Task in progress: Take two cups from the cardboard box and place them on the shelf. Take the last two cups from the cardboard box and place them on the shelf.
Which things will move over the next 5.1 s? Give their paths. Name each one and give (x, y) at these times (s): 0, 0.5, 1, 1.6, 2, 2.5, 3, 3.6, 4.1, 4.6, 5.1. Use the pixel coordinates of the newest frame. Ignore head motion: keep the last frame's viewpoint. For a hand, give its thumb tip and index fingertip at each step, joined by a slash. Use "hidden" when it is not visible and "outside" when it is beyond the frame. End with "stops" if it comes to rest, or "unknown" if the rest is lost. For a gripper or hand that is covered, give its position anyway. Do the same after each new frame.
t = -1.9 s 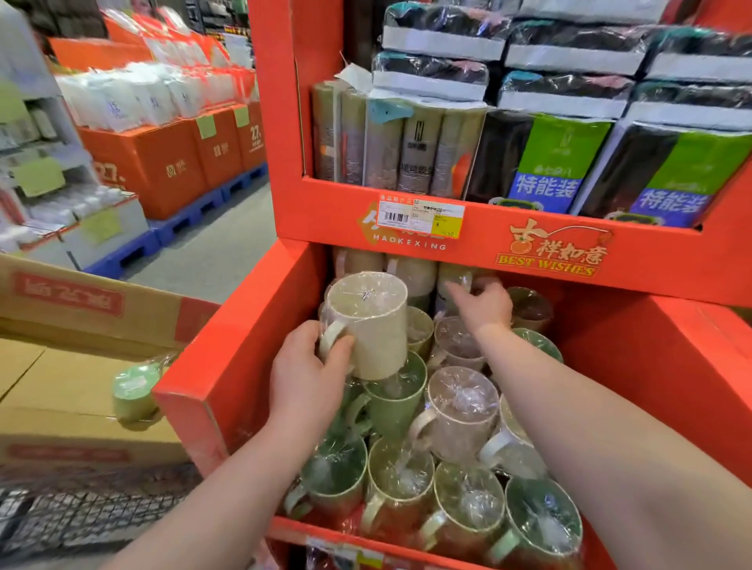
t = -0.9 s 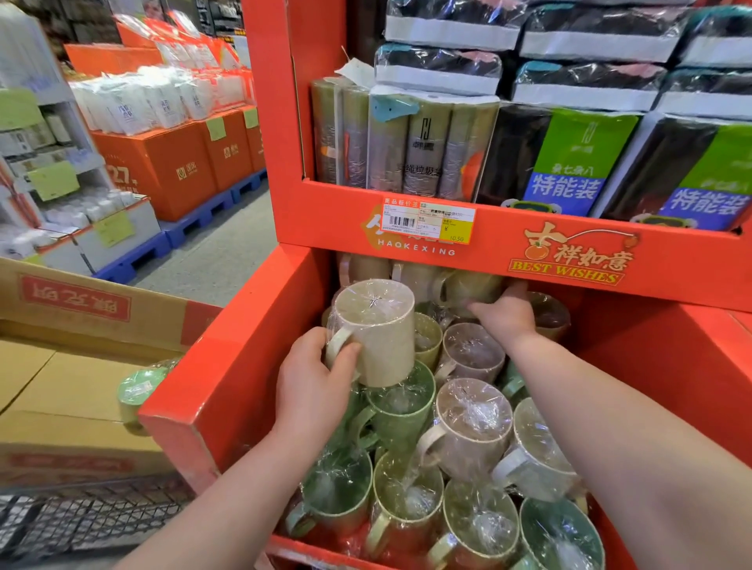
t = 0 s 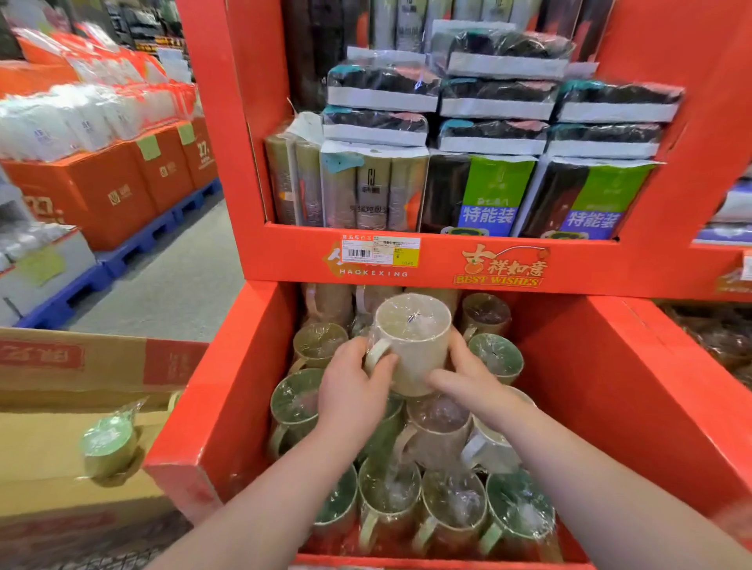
white plastic-wrapped cup: (411, 341) (497, 326) (495, 309) (485, 306) (487, 306) (486, 311) (486, 311) (486, 311) (486, 311) hidden hidden
left hand: (390, 349)/(381, 364) (429, 391)/(405, 351) (426, 406)/(410, 365) (425, 405)/(410, 364) (426, 406)/(410, 363) (415, 410)/(399, 370) (399, 442)/(389, 399) outside/(376, 563) outside outside outside
right hand: (416, 376)/(427, 320) (483, 345)/(517, 311) (489, 314)/(522, 286) (478, 316)/(505, 291) (478, 325)/(516, 294) (487, 362)/(493, 347) (454, 421)/(462, 400) outside/(463, 539) outside outside outside

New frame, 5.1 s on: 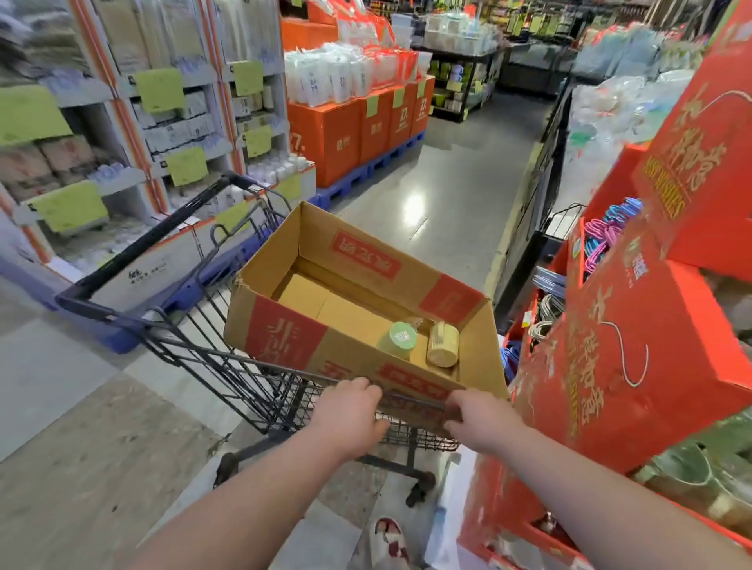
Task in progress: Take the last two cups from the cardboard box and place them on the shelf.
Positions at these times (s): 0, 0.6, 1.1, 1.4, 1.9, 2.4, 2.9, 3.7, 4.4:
green plastic-wrapped cup: (399, 341) (399, 341) (399, 334) (396, 336) (398, 326) (399, 306) (389, 305) (379, 329) (386, 310)
pale yellow cup with black lettering: (443, 344) (443, 344) (443, 344) (443, 344) (443, 344) (443, 344) (443, 344) (443, 342) (426, 328)
left hand: (389, 414)/(378, 391) (393, 315)/(386, 303) (381, 315)/(374, 310) (372, 320)/(365, 317) (376, 318)/(369, 315) (395, 269)/(390, 290) (381, 295)/(380, 296) (373, 321)/(374, 319) (379, 302)/(379, 304)
right hand: (445, 417)/(444, 402) (433, 334)/(433, 331) (396, 331)/(418, 325) (385, 330)/(419, 325) (392, 333)/(416, 308) (401, 319)/(410, 281) (416, 321)/(421, 304) (440, 336)/(454, 338) (440, 323)/(441, 326)

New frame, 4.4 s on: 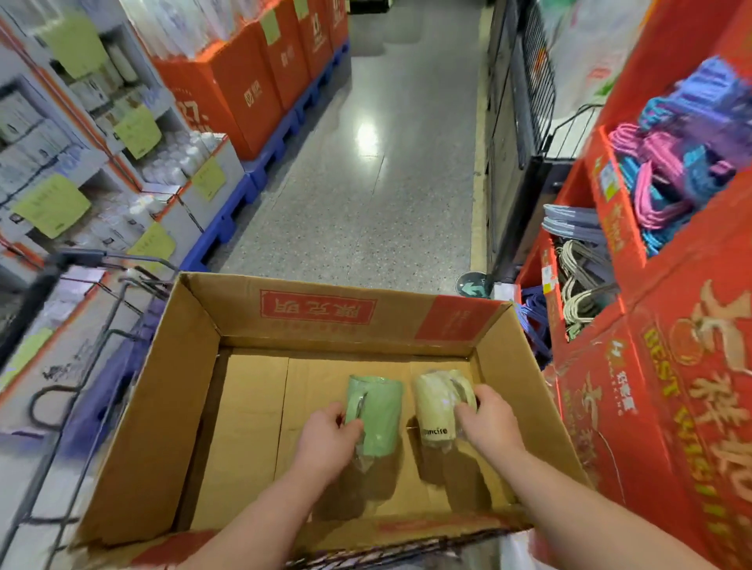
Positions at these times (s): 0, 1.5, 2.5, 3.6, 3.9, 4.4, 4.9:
green plastic-wrapped cup: (374, 415) hidden hidden outside outside outside outside
pale yellow cup with black lettering: (439, 405) hidden hidden outside outside outside outside
left hand: (358, 416)/(358, 421) outside unknown

